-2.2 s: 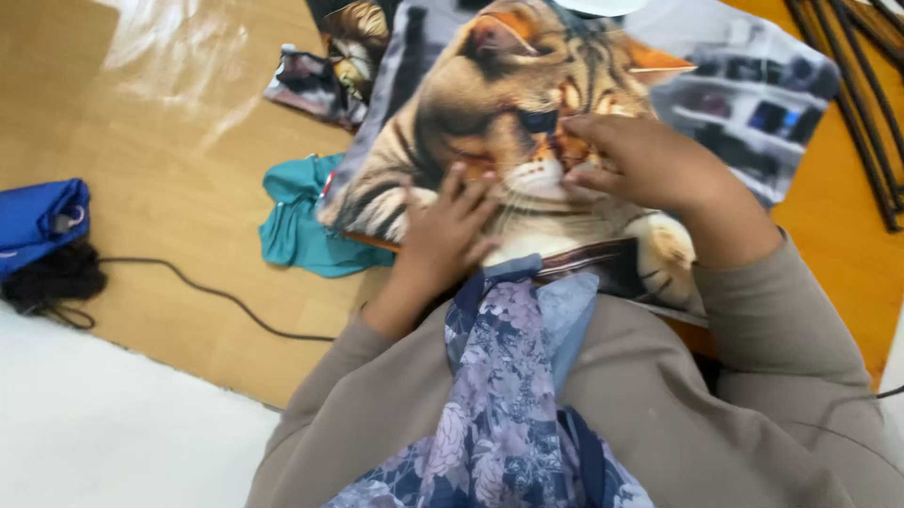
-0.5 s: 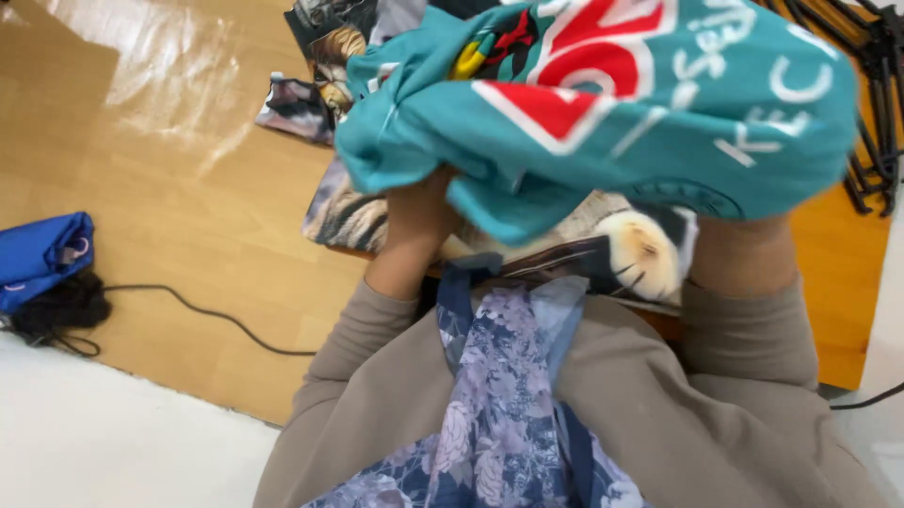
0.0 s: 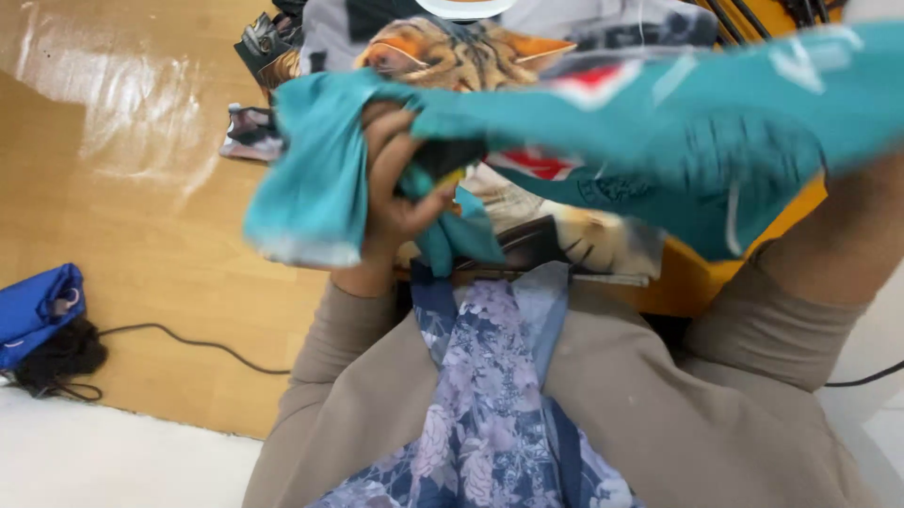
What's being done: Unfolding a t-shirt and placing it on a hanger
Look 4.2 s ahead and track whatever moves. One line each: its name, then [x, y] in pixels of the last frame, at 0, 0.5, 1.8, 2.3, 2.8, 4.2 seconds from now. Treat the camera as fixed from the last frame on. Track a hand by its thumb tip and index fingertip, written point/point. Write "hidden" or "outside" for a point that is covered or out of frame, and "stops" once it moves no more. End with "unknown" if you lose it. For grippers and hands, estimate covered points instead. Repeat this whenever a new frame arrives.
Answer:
teal t-shirt with bird print: [565, 141] [539, 139] [546, 144] [545, 141] [588, 160] [620, 35]
left hand: [451, 194]/[422, 136] [366, 175]/[379, 117] [377, 174]/[383, 164] [346, 96]/[334, 105] [487, 165]/[492, 169] [497, 9]/outside

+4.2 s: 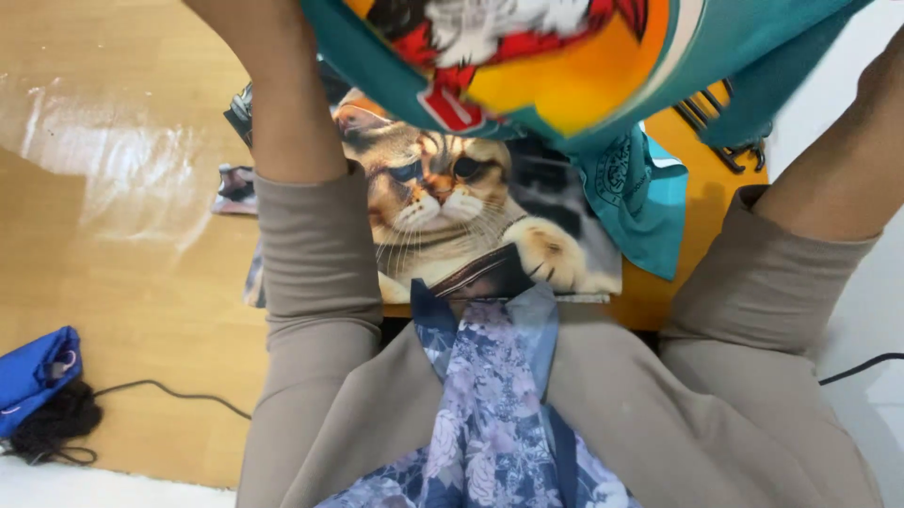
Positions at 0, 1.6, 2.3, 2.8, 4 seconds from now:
teal t-shirt with bird print: [565, 71] [512, 98] [517, 83] [415, 75] [445, 152]
left hand: [457, 56]/[446, 30] [244, 79]/[237, 30] [330, 116]/[307, 78] [221, 119]/[184, 54] [471, 190]/[475, 149]
right hand: [678, 51]/[684, 24] [725, 93]/[742, 44] [671, 94]/[707, 24] [605, 95]/[623, 12] [554, 99]/[561, 58]

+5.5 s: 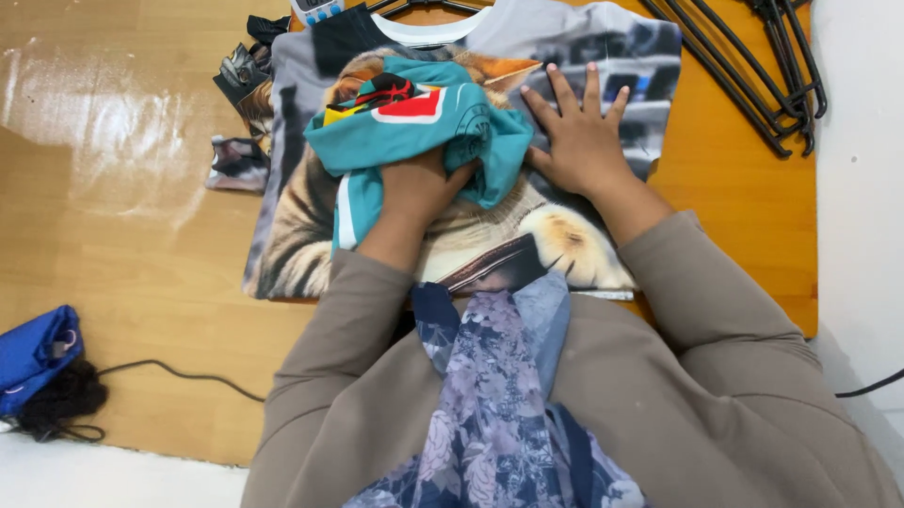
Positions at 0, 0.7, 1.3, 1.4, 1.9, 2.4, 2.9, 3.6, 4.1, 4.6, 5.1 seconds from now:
teal t-shirt with bird print: [412, 127] [401, 132] [391, 136] [388, 135] [463, 126] [538, 178] [534, 179] [491, 168] [486, 176] [481, 169] [531, 166]
left hand: [477, 163]/[448, 108] [458, 170]/[431, 118] [442, 176]/[415, 122] [449, 182]/[422, 126] [526, 199]/[532, 147] [313, 148]/[367, 120] [364, 182]/[363, 155] [246, 119]/[294, 94] [280, 126]/[283, 115] [209, 119]/[227, 115] [300, 46]/[293, 38]
right hand: [517, 149]/[523, 89] [499, 151]/[505, 92] [485, 157]/[495, 96] [487, 153]/[496, 94] [507, 169]/[512, 117] [746, 122]/[827, 50] [621, 185]/[659, 198] [667, 160]/[672, 98] [643, 169]/[646, 166] [648, 173]/[678, 67] [730, 102]/[736, 98]

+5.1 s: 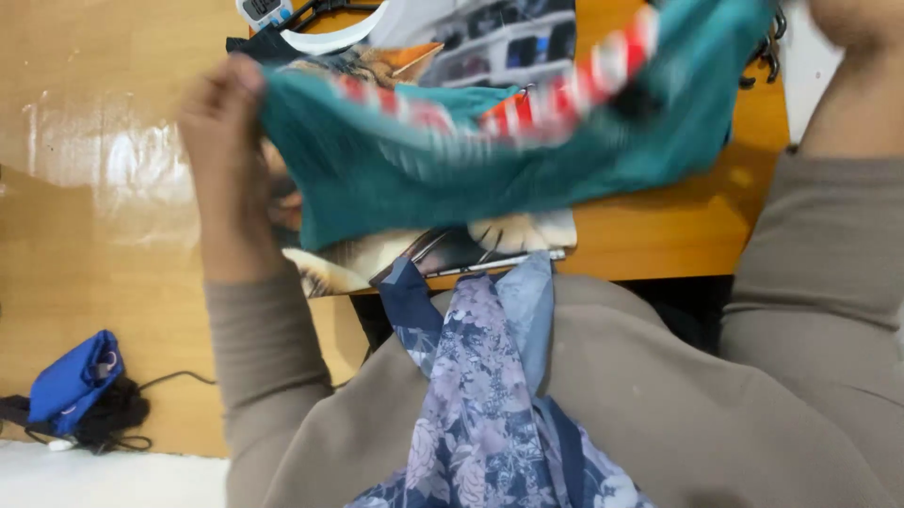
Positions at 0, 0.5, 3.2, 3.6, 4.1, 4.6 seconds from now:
teal t-shirt with bird print: [508, 141] [473, 54] [510, 45] [523, 123] [516, 132] [504, 126]
left hand: [243, 79]/[238, 73] [201, 182]/[200, 205] [208, 176]/[206, 209] [355, 245]/[345, 236] [317, 266]/[326, 251] [399, 120]/[375, 83]
right hand: [720, 19]/[727, 14] [850, 7]/[841, 9] [891, 78]/[875, 59] [725, 126]/[739, 118] [748, 168]/[759, 154] [603, 20]/outside

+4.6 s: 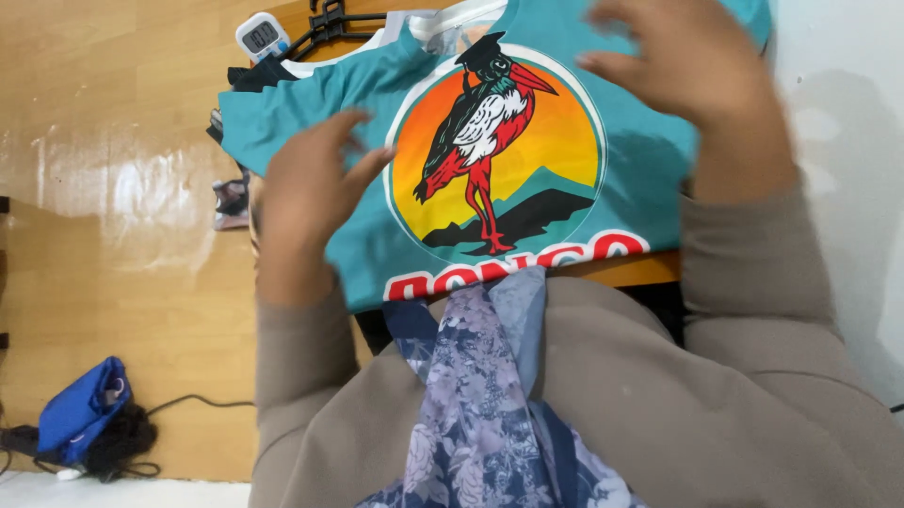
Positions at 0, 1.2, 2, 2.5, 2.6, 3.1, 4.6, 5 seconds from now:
teal t-shirt with bird print: [494, 158] [493, 133] stops
left hand: [396, 150]/[375, 117] [345, 49]/[348, 34] [451, 68]/[435, 35] stops
right hand: [584, 67]/[596, 22] [500, 34]/outside [484, 61]/outside [504, 41]/outside [500, 40]/outside [493, 62]/outside [492, 76]/[478, 27] [485, 109]/[478, 27]

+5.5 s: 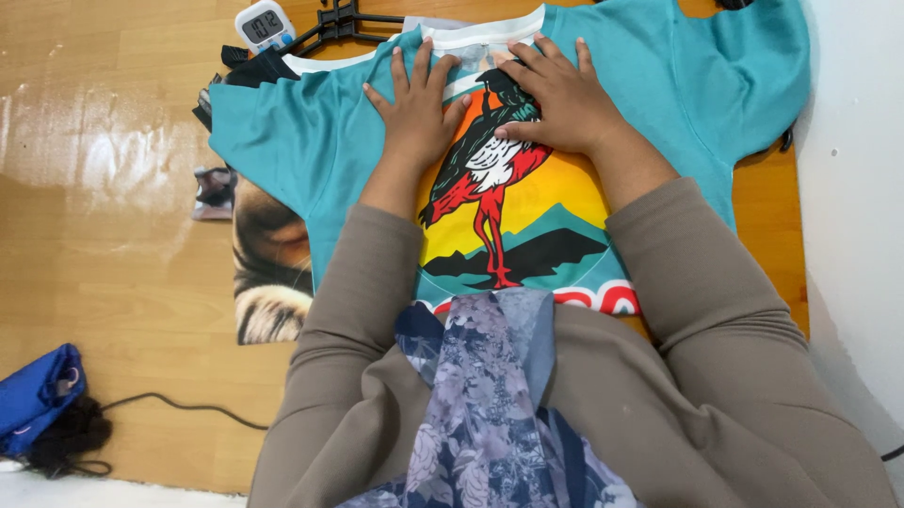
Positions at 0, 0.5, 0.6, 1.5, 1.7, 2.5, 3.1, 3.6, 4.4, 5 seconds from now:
right hand: [496, 130]/[496, 57] [500, 114]/[497, 58] [505, 105]/[498, 58] [499, 128]/[499, 59] [497, 130]/[498, 59] [509, 103]/[500, 61] [510, 102]/[500, 60] [494, 142]/[496, 57] [496, 151]/[493, 56] [475, 128]/[468, 61]

